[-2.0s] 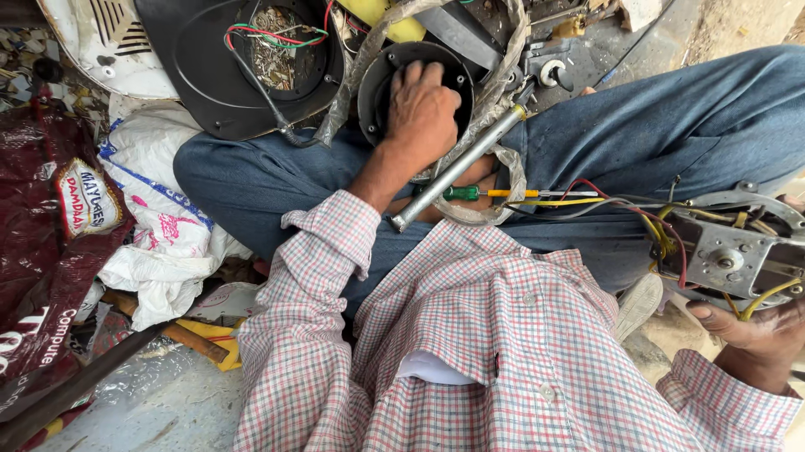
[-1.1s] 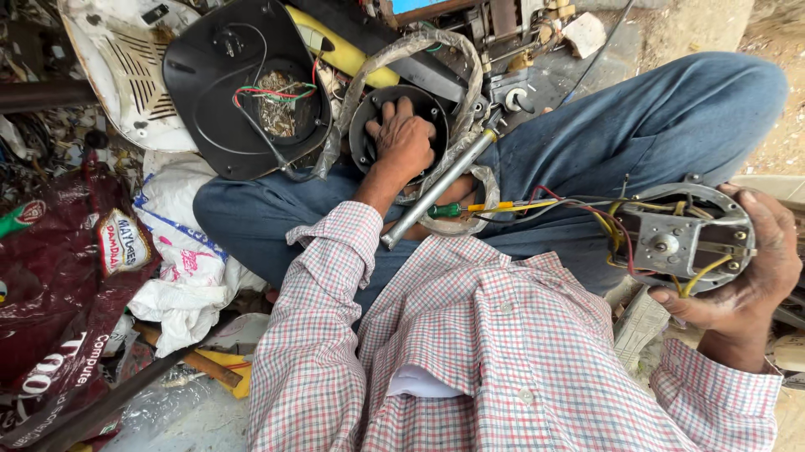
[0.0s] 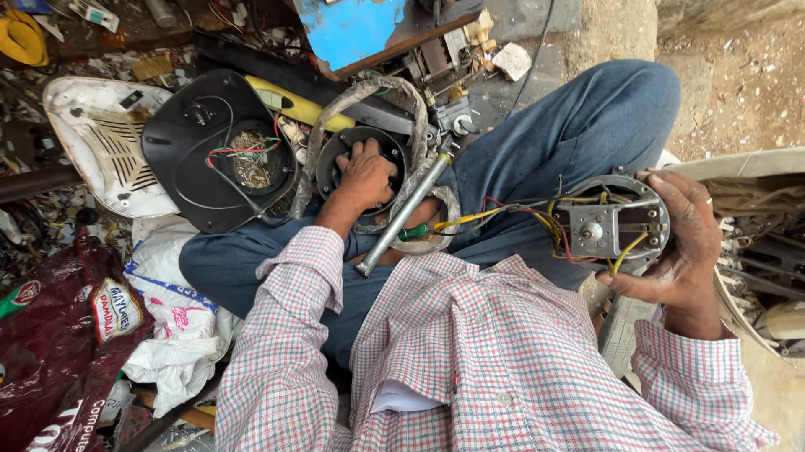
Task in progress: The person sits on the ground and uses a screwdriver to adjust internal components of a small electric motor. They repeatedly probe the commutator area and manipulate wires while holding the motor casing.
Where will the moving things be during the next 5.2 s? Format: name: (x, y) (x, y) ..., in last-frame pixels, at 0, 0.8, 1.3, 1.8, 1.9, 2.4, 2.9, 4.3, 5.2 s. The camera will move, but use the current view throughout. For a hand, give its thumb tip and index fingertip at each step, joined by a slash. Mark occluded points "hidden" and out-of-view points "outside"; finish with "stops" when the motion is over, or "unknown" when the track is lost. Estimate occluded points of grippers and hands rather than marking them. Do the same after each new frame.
small electric motor with wires: (608, 227) (608, 228) (608, 230) (607, 226) (611, 224) (644, 221) (617, 213) (604, 227) (567, 224)
left hand: (391, 192)/(403, 176) (383, 199)/(400, 187) (381, 203)/(396, 190) (395, 191)/(396, 171) (396, 182)/(394, 169) (393, 175)/(395, 177) (394, 177)/(397, 176) (398, 183)/(396, 167) (363, 213)/(359, 217)
right hand: (599, 278)/(652, 178) (600, 283)/(650, 185) (595, 281)/(648, 181) (598, 276)/(652, 181) (601, 274)/(658, 180) (633, 276)/(660, 219) (606, 265)/(650, 199) (592, 277)/(650, 179) (570, 271)/(623, 192)

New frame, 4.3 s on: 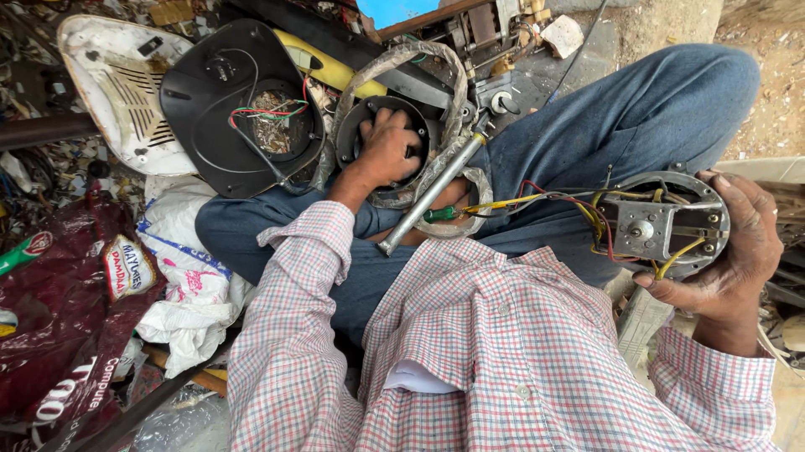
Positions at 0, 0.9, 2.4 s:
small electric motor with wires: (660, 227) (661, 232) (569, 266)
round black plastic housing: (382, 142) (386, 138) (410, 106)
left hand: (425, 160)/(425, 144) (388, 190)/(383, 193) (412, 152)/(316, 68)
right hand: (632, 277)/(713, 180) (606, 269)/(680, 191) (476, 88)/(463, 76)

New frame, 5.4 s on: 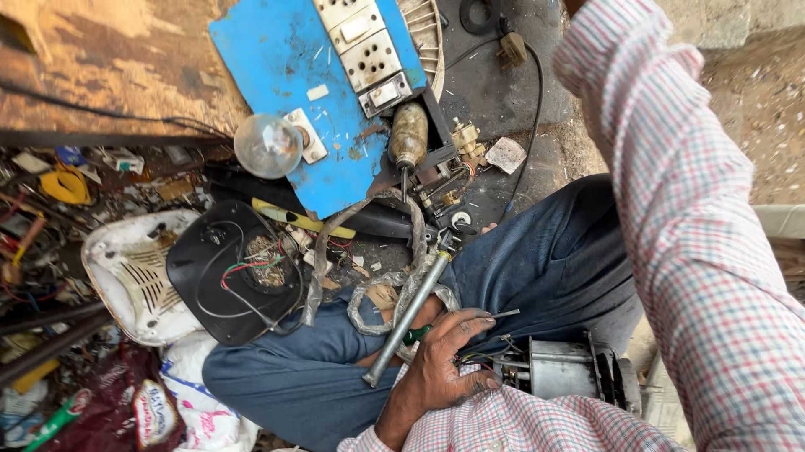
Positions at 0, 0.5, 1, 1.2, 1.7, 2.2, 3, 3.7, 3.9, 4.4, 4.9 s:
small electric motor with wires: (561, 373) (561, 373) (561, 373) (561, 373) (562, 391) (594, 382) (627, 370) (607, 367) (598, 365) stops
left hand: (496, 388)/(491, 322) (495, 384)/(488, 323) (460, 327)/(449, 296) (482, 344)/(476, 323) (461, 396)/(454, 379) (505, 442)/(499, 425) (625, 445)/(629, 437) (617, 448)/(614, 434) (616, 432)/(617, 426) (613, 436)/(618, 435) (620, 436)/(625, 435)

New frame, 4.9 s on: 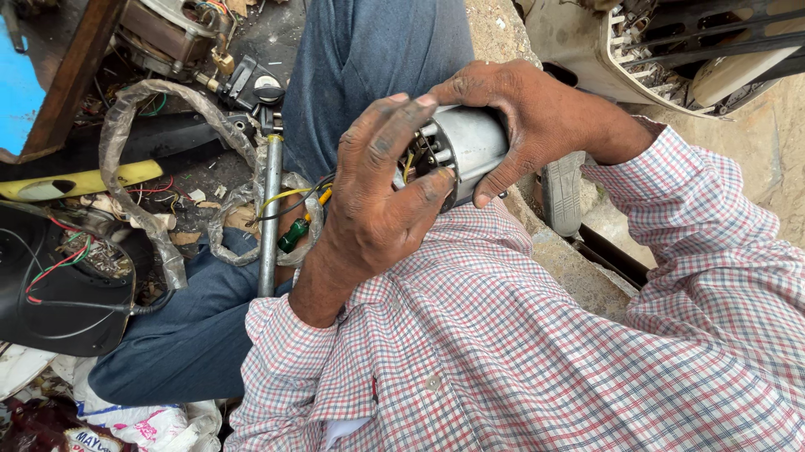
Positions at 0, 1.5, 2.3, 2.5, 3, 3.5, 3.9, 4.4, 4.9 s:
small electric motor with wires: (453, 151) (473, 130) (459, 123) (455, 123) (456, 111) (462, 107) (460, 108) (457, 114) (459, 118)
green and yellow screwdriver: (323, 198) (316, 202) (300, 178) (308, 188) (302, 183) (297, 185) (293, 179) (237, 325) (321, 232)
silver metal pipe: (270, 216) (270, 216) (231, 212) (234, 214) (231, 216) (231, 216) (230, 211) (202, 202) (202, 202)
small plastic-wrapped coil: (263, 220) (263, 220) (268, 210) (269, 214) (269, 218) (264, 219) (243, 229) (230, 231) (230, 231)
left hand: (453, 182)/(449, 175) (296, 230)/(290, 216) (286, 234)/(265, 224) (297, 243)/(277, 231) (319, 247)/(288, 217) (320, 258)/(316, 248) (296, 236)/(271, 218) (212, 386)/(178, 346) (269, 287)/(236, 261)
right hand: (488, 210)/(428, 104) (494, 190)/(433, 95) (492, 180)/(416, 82) (489, 175)/(426, 74) (467, 151)/(443, 60) (467, 148)/(453, 60) (469, 151)/(454, 65) (470, 156)/(448, 63) (473, 159)/(449, 67)

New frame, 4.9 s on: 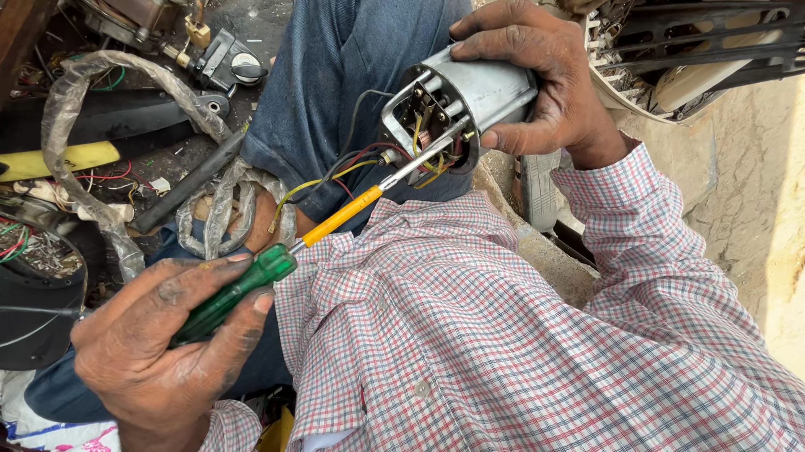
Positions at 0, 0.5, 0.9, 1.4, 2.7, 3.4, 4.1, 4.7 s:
green and yellow screwdriver: (337, 218) (340, 221) (341, 218) (344, 214) (344, 218) (336, 217) (336, 215) (329, 189)
left hand: (268, 281)/(230, 251) (268, 282)/(239, 249) (277, 275)/(248, 245) (287, 271)/(254, 237) (295, 280)/(270, 224) (273, 249)/(278, 226) (290, 258)/(264, 216) (290, 249)/(261, 211)
right hand: (487, 148)/(463, 50) (491, 147)/(464, 51) (490, 144)/(465, 48) (489, 145)/(465, 50) (492, 172)/(460, 60) (475, 182)/(453, 61) (475, 179)/(455, 63) (500, 135)/(463, 57)

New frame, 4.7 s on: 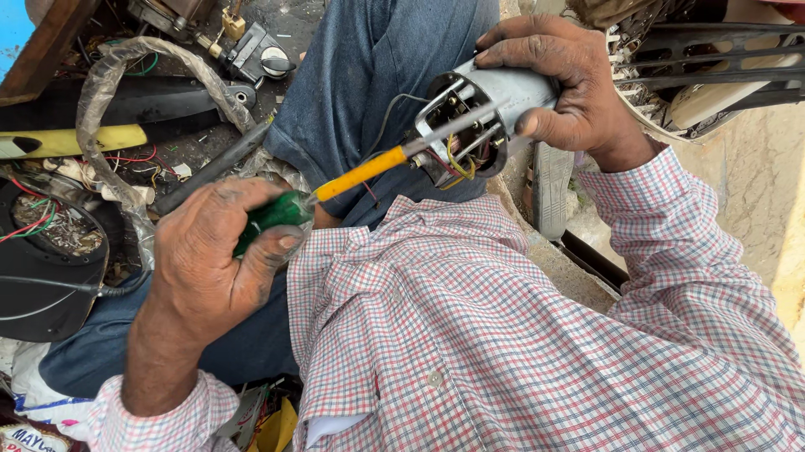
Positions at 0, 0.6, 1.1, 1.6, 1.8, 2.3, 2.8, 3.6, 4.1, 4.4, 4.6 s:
small electric motor with wires: (484, 116) (485, 91) (496, 127) (527, 123) (534, 119) (533, 124) (509, 126) (493, 127) (489, 137) (491, 135) (486, 129)
green and yellow screwdriver: (356, 176) (587, 143) (388, 25) (587, 13) (622, 15) (618, 2) (561, 13) (529, 21) (414, 14) (361, 193) (368, 183)
left hand: (312, 234)/(287, 195) (499, 136)/(485, 139) (397, 111)/(385, 100) (505, 90)/(482, 72) (526, 85)/(501, 62) (526, 86)/(508, 48) (487, 91)/(471, 75) (460, 101)/(444, 80) (399, 130)/(373, 67) (319, 254)/(301, 216) (339, 241)/(320, 206)
right hand: (522, 134)/(488, 59) (512, 75)/(485, 48) (539, 117)/(510, 67) (583, 87)/(545, 46) (589, 75)/(554, 38) (584, 82)/(547, 39) (549, 105)/(528, 54) (489, 194)/(492, 77) (510, 199)/(474, 89) (524, 195)/(478, 84) (521, 194)/(472, 87)

